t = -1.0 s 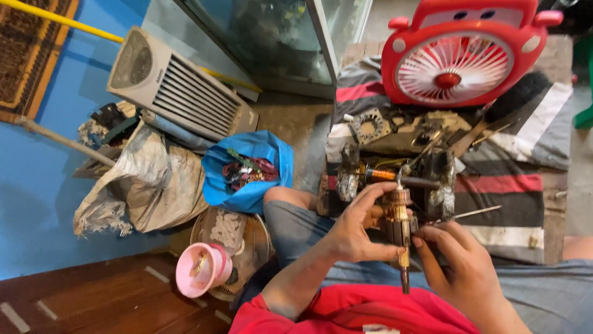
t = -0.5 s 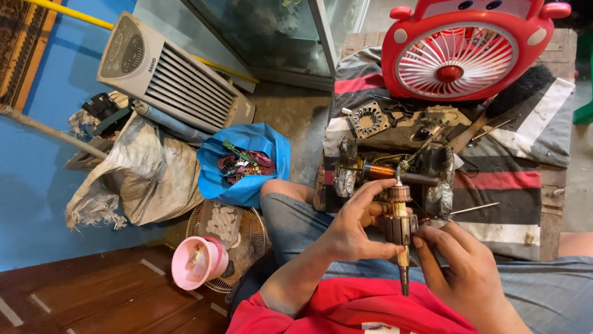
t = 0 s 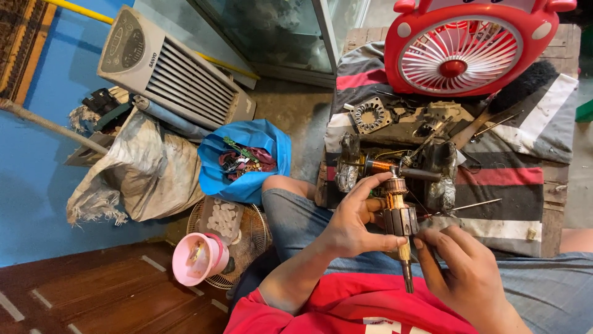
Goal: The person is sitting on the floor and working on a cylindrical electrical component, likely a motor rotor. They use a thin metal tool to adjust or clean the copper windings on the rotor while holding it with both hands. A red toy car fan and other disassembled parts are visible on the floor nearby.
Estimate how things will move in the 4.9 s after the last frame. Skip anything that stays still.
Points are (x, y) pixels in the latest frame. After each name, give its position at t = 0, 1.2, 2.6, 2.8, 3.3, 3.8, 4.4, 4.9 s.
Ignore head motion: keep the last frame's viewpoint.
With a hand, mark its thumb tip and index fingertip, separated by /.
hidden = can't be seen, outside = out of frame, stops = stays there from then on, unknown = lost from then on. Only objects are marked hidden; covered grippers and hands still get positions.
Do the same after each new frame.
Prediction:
motor rotor with copper windings: (399, 220) (409, 243) (406, 246) (406, 251) (399, 247) (393, 233) (391, 224) (395, 231)
thin copper wire: (423, 217) hidden (421, 206) (421, 207) (419, 208) (416, 212) (412, 224) (420, 214)
left hand: (402, 241)/(393, 176) (402, 267)/(412, 199) (395, 270)/(408, 200) (396, 276)/(409, 205) (390, 271)/(400, 201) (387, 256)/(389, 189) (389, 249)/(385, 184) (390, 256)/(390, 187)
right hand: (421, 243)/(420, 237) (426, 221)/(422, 213) (428, 206)/(434, 208) (428, 204)/(433, 205) (432, 204)/(439, 208) (429, 219)/(434, 219) (416, 241)/(417, 233) (441, 227)/(448, 242)

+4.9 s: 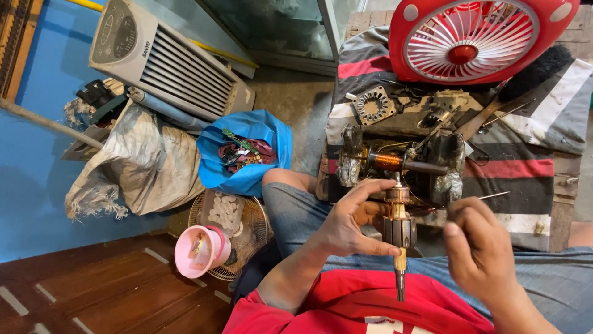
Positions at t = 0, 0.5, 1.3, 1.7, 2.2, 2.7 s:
thin copper wire: (425, 211) (417, 208) (419, 204) (414, 204) stops
right hand: (447, 224)/(454, 240) (425, 218)/(431, 204) (431, 206)/(430, 207) (424, 209)/(425, 208) (427, 213)/(428, 211) (435, 204)/(432, 212)

